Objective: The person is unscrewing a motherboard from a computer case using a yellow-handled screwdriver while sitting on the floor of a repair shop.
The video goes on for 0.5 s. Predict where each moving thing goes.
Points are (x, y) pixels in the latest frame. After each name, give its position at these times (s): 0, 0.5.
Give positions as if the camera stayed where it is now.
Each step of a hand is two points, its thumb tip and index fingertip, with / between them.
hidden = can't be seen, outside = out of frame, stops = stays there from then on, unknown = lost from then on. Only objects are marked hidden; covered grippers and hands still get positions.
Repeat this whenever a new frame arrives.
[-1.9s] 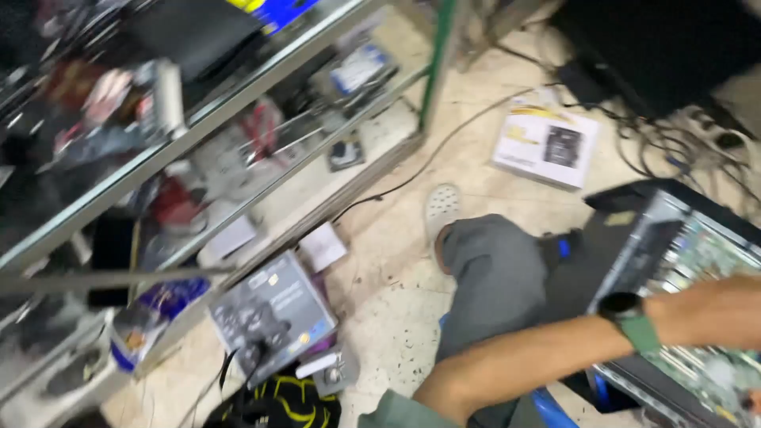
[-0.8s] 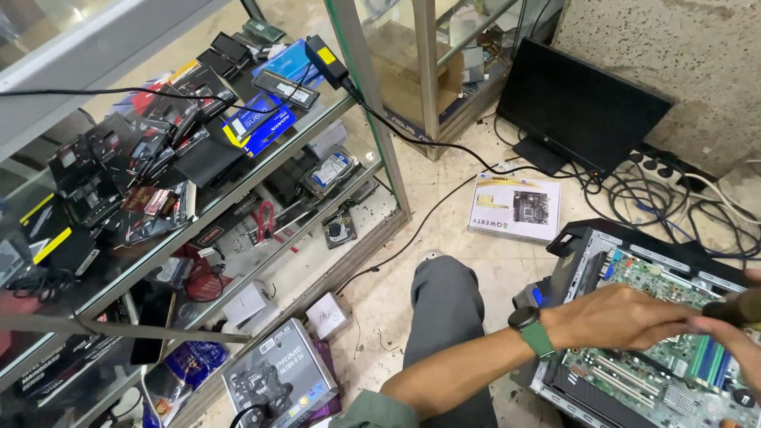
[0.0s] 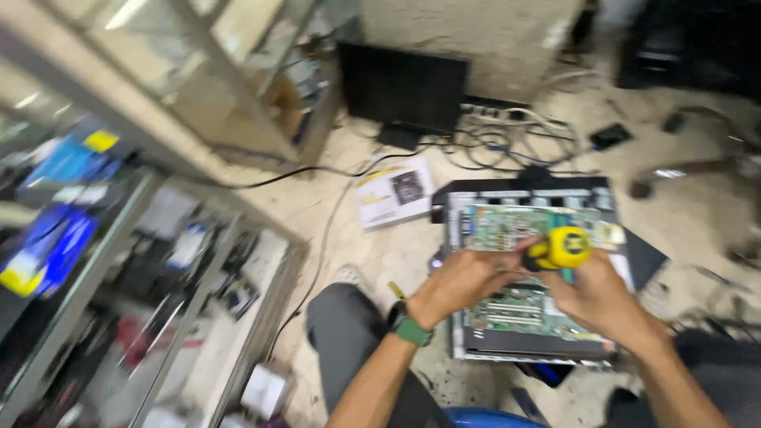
long yellow-and-black screwdriver: (547, 253) (696, 227)
left hand: (511, 276)/(514, 272) (543, 295)/(551, 289)
right hand: (545, 275)/(528, 251) (670, 255)/(709, 198)

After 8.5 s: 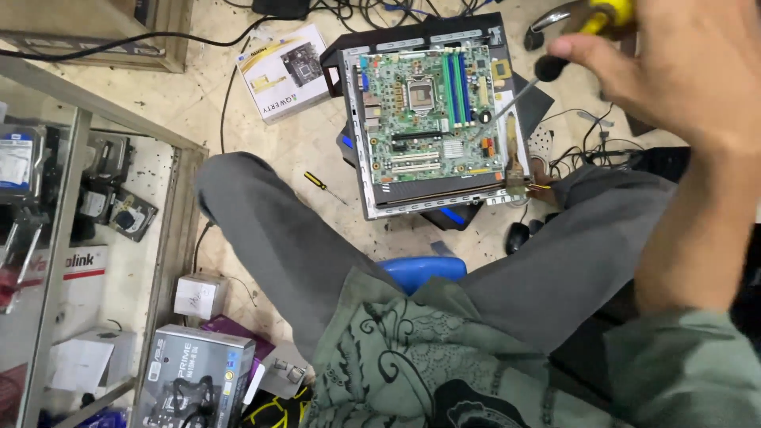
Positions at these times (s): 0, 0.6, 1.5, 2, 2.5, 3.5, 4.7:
long yellow-and-black screwdriver: (552, 65) (541, 69) (522, 133) (492, 186) (445, 186) (439, 188) (468, 185)
right hand: (566, 51)/(603, 9) (571, 35)/outside (504, 138)/(490, 123) (540, 196)/(538, 175) (507, 240)/(502, 214) (458, 242)/(459, 233) (466, 229)/(465, 228)

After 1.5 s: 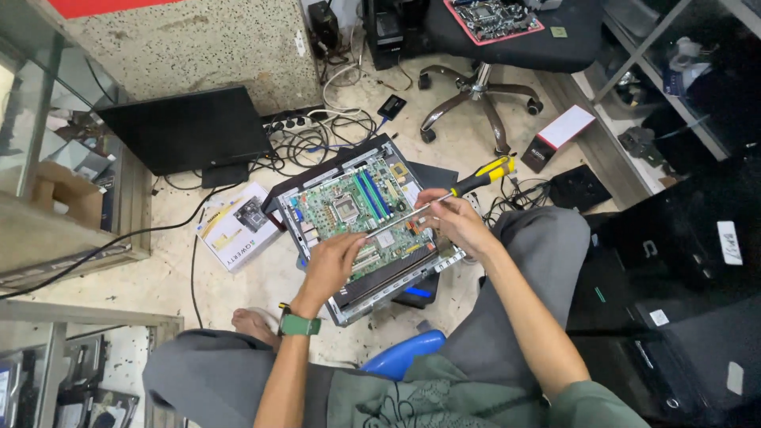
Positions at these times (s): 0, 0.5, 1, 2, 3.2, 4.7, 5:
long yellow-and-black screwdriver: (442, 199) (437, 244) (402, 255) (398, 257) (421, 248) (292, 246) (290, 251)
wooden-handled paintbrush: (437, 216) (437, 216) (437, 216) (437, 216) (437, 216) (444, 212) (463, 206)
left hand: (361, 238)/(370, 237) (351, 260)/(353, 255) (298, 217)/(302, 213) (326, 239)/(304, 215) (352, 234)/(348, 218) (316, 242)/(303, 246) (321, 250)/(300, 256)
right hand: (432, 205)/(418, 196) (478, 240)/(471, 224) (467, 283)/(456, 263) (428, 297)/(427, 290) (431, 285)/(431, 284) (442, 238)/(452, 228) (436, 222)/(445, 218)

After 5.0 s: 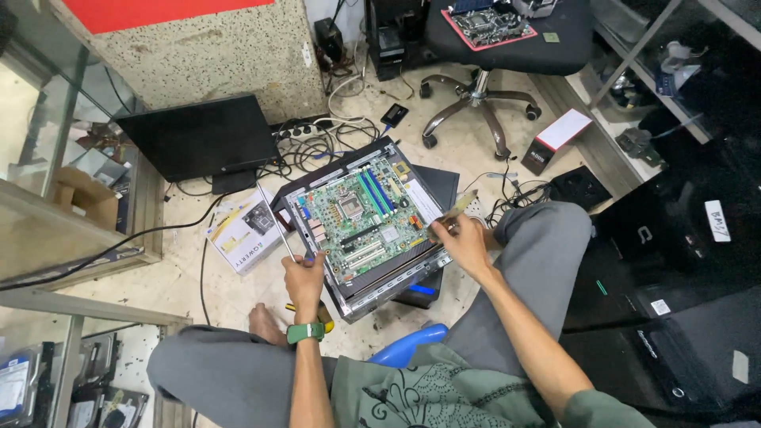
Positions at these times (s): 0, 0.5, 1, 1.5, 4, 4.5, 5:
long yellow-and-black screwdriver: (293, 256) (306, 262) stops
wooden-handled paintbrush: (459, 208) (420, 216) (422, 224) (421, 223) (399, 241) stops
left hand: (323, 254)/(302, 260) (334, 258)/(311, 266) stops
right hand: (434, 225)/(443, 222) (408, 228)/(414, 227) stops

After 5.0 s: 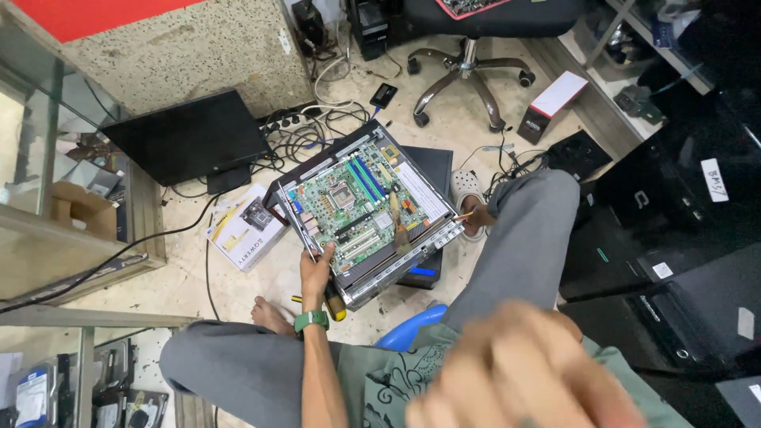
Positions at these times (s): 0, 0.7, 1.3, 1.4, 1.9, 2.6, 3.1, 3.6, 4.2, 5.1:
wooden-handled paintbrush: (398, 225) (401, 220) (407, 208) (412, 203) (420, 215) (373, 218) (355, 231) (343, 246) (362, 238) (399, 213)
right hand: (617, 424)/(606, 419) (402, 239)/(416, 224) (405, 227)/(414, 216) (408, 213)/(414, 207) (406, 223)/(414, 224) (362, 223)/(361, 219) (342, 239)/(350, 245) (338, 253)/(359, 267) (353, 244)/(353, 244) (385, 216)/(386, 214)

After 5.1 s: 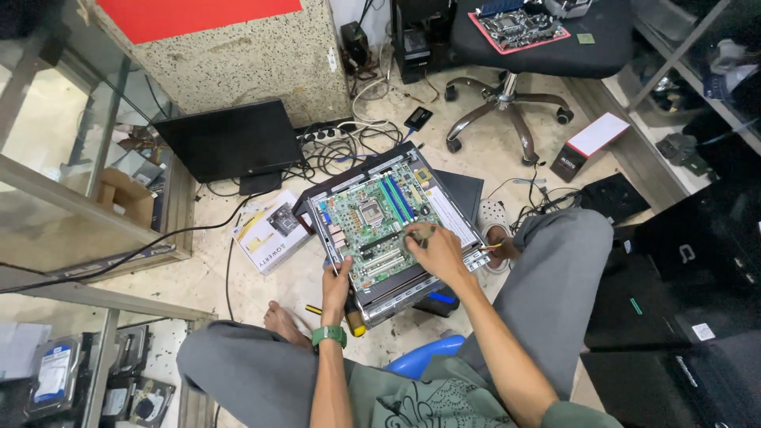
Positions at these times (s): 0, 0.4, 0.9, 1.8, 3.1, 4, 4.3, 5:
right hand: (408, 237)/(408, 234) (421, 242)/(421, 241) (418, 247)/(426, 253) stops

